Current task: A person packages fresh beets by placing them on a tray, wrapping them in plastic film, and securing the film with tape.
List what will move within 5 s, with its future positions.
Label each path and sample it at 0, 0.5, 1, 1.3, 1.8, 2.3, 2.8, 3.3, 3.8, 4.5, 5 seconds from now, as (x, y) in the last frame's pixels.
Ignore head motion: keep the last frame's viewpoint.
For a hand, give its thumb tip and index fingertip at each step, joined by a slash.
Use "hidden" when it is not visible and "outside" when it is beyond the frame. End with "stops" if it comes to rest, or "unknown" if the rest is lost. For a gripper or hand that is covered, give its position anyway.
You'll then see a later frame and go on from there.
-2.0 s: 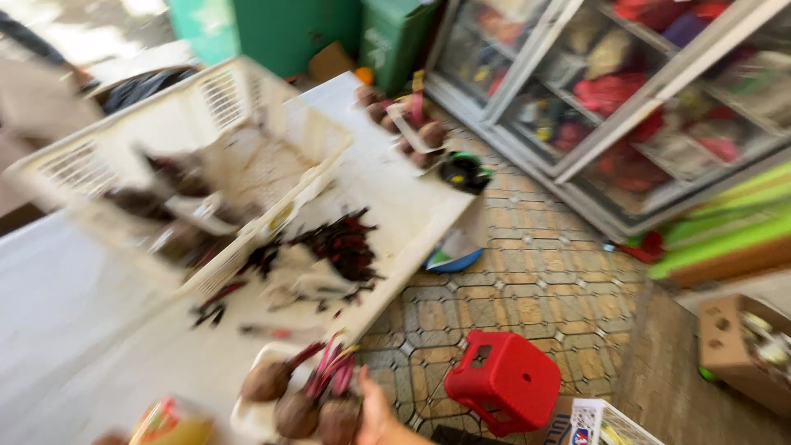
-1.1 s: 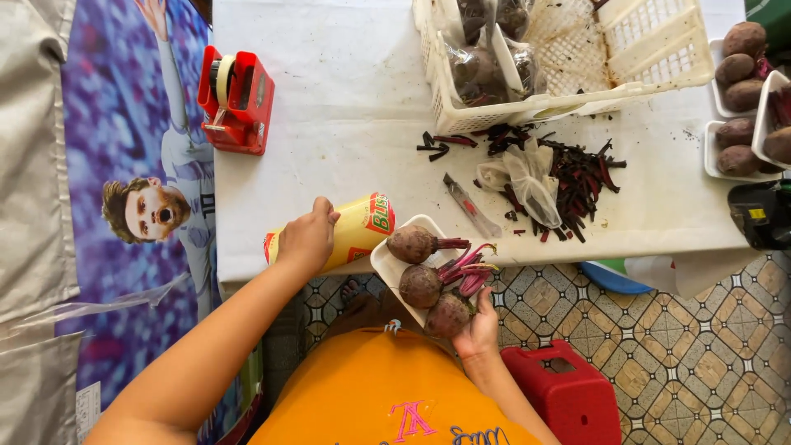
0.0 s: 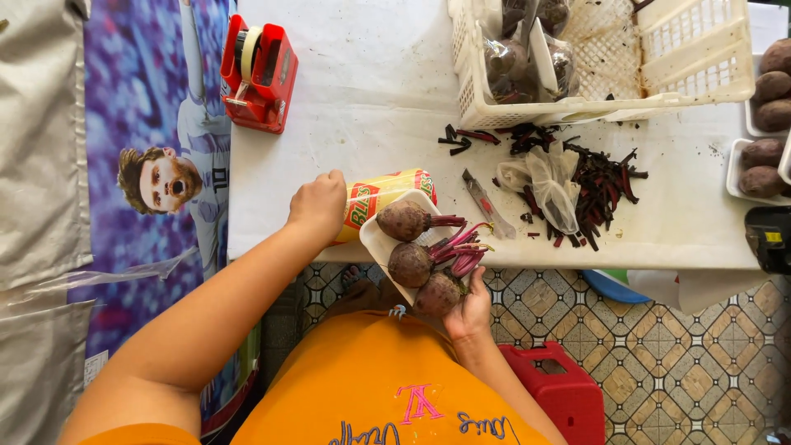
white foam tray of three stemmed beets: (417, 255) (417, 252) (413, 253) (408, 251) (393, 229) (395, 225) (397, 216) (392, 223) (382, 203) (386, 185) (376, 183)
yellow roll of plastic film: (374, 205) (374, 209) (366, 211) (359, 193) (367, 196) (358, 190) (352, 204) (361, 202) (342, 189) stops
left hand: (328, 207)/(333, 193) (335, 195)/(334, 198) (374, 183)/(374, 188) (352, 149)/(358, 153) (350, 105)/(360, 112) (354, 68)/(363, 80) (337, 52)/(350, 59) (383, 82)/(392, 90) (417, 291)/(425, 280) (390, 246)/(402, 235) (393, 244)/(403, 236)
right hand: (483, 262)/(454, 258) (483, 262)/(453, 257) (483, 265)/(454, 257) (476, 265)/(451, 255) (459, 242)/(444, 233) (459, 246)/(446, 232) (465, 236)/(446, 225) (443, 260)/(418, 237) (435, 228)/(397, 220) (440, 221)/(433, 212) (421, 213)/(412, 217)

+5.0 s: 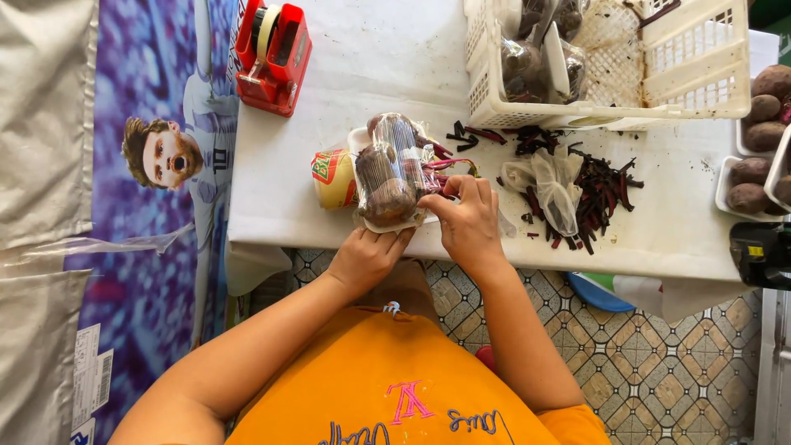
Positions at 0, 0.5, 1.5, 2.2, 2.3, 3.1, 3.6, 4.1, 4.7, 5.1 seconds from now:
white foam tray of three stemmed beets: (391, 171) (396, 173) (394, 167) (395, 169) (394, 173) (396, 169) (402, 184) (407, 191) (402, 204) (404, 221)
left hand: (403, 232)/(414, 225) (398, 236)/(416, 226) (399, 227)/(412, 211) (388, 232)/(413, 216) (385, 238)/(411, 221) (383, 234)/(391, 224) (390, 267)/(393, 259) (374, 234)/(374, 223) (369, 220)/(382, 202) (363, 205)/(394, 210)
right hand: (433, 204)/(424, 206) (473, 216)/(469, 224) (439, 231)/(432, 205) (428, 201)/(441, 199) (430, 195)/(439, 190) (445, 215)/(443, 200) (444, 235)/(443, 213) (444, 245)/(443, 218) (444, 258)/(440, 224) (478, 201)/(446, 203)

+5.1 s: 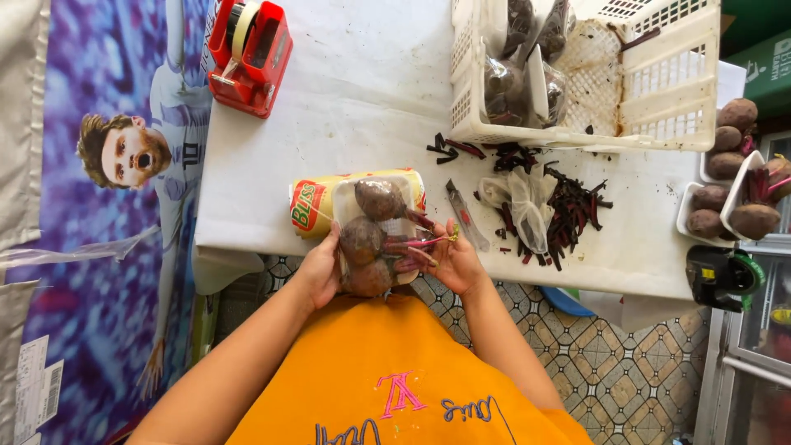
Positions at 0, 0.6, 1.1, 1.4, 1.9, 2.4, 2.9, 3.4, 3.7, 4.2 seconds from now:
white foam tray of three stemmed beets: (377, 235) (379, 239) (380, 234) (379, 236) (384, 233) (380, 233) (378, 240) (378, 233) (369, 216) (363, 171)
yellow roll of plastic film: (346, 201) (346, 201) (346, 201) (346, 201) (346, 201) (346, 201) (346, 201) (346, 201) (333, 204) (374, 224)
left hand: (336, 218)/(367, 223) (360, 232)/(361, 222) (362, 221)/(359, 219) (362, 223)/(350, 222) (367, 224)/(351, 215) (365, 222)/(358, 214) (366, 236)/(352, 217) (361, 243)/(343, 206) (357, 227)/(337, 184) (356, 190)/(334, 141)
right hand: (452, 219)/(420, 218) (444, 192)/(415, 204) (419, 176)/(414, 196) (407, 192)/(412, 208) (436, 173)/(433, 183) (437, 186)/(439, 195) (434, 193)/(432, 202) (446, 177)/(441, 180) (394, 196)/(387, 175) (408, 216)/(397, 193)

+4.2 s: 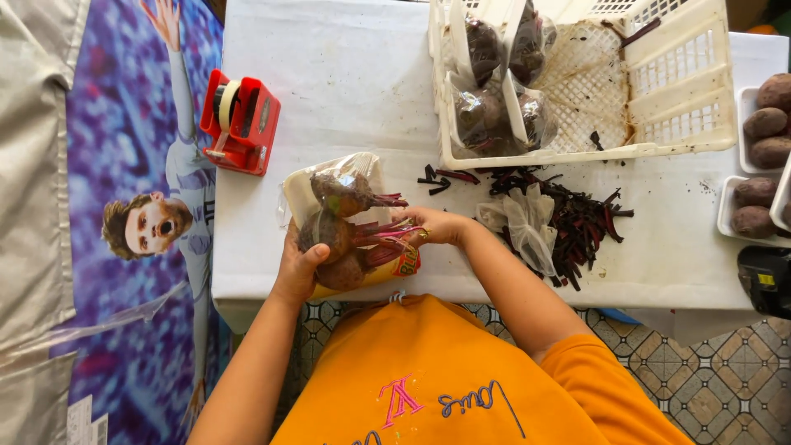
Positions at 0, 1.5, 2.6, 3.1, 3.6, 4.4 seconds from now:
white foam tray of three stemmed beets: (340, 222) (344, 192) (342, 185) (334, 194) (325, 198) (317, 185)
gray utility knife with red slider: (467, 255) (467, 255) (460, 235) (472, 261) (390, 259) (327, 276)
left hand: (330, 243)/(312, 196) (336, 217)/(329, 178) (343, 224)/(305, 175) (338, 236)/(296, 185) (328, 248)/(278, 191) (329, 236)/(280, 181)
right hand: (397, 254)/(386, 232) (379, 247)/(376, 222) (469, 256)/(468, 231) (487, 287)/(476, 260) (395, 273)/(388, 255) (348, 293)/(332, 272)

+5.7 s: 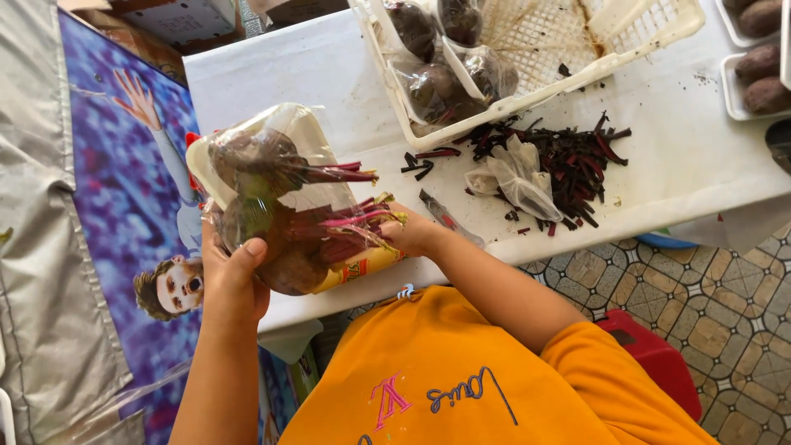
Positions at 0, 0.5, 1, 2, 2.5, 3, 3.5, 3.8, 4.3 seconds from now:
white foam tray of three stemmed beets: (272, 195) (252, 209) (230, 237) (237, 230) (271, 214) (273, 217) (308, 209) (342, 160) (336, 161)
yellow roll of plastic film: (355, 263) (344, 256) (371, 201) (155, 232) stops
left hand: (263, 237)/(232, 185) (225, 237)/(223, 197) (174, 276)/(219, 226) (182, 268)/(219, 220) (236, 226)/(232, 207) (262, 221)/(244, 213) (284, 217)/(270, 212) (256, 247)/(260, 207) (339, 270)/(359, 277)
right hand: (346, 234)/(328, 222) (355, 222)/(323, 174) (342, 247)/(310, 199) (342, 240)/(338, 241) (381, 243)/(370, 233) (410, 221)/(384, 208) (393, 229)/(352, 210) (427, 207)/(381, 186) (420, 206)/(382, 210)

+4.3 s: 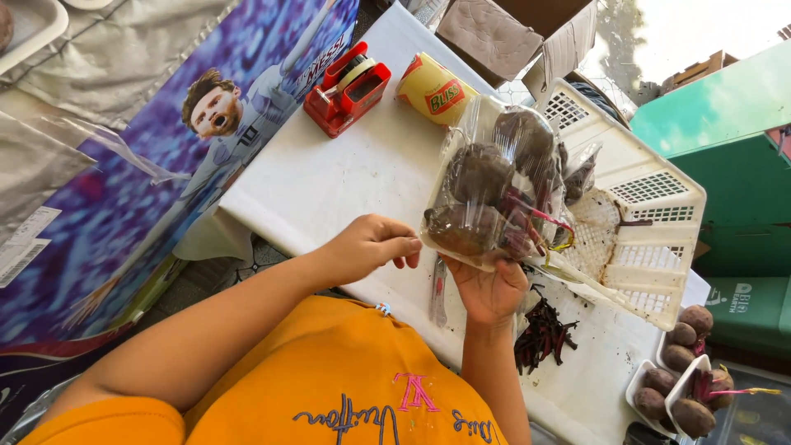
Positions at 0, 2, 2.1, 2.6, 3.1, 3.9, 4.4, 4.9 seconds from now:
white foam tray of three stemmed beets: (492, 183) hidden hidden (515, 282) (424, 260) (414, 252) (399, 255) (397, 260)
yellow roll of plastic film: (439, 94) (518, 60) (505, 74) (455, 139) stops
left hand: (415, 244)/(418, 262) (491, 105)/(498, 45) (491, 119)/(475, 49) (436, 181)/(405, 128) (416, 258)/(433, 245) (395, 277)/(401, 235) (379, 284)/(374, 235) (375, 287)/(373, 238)

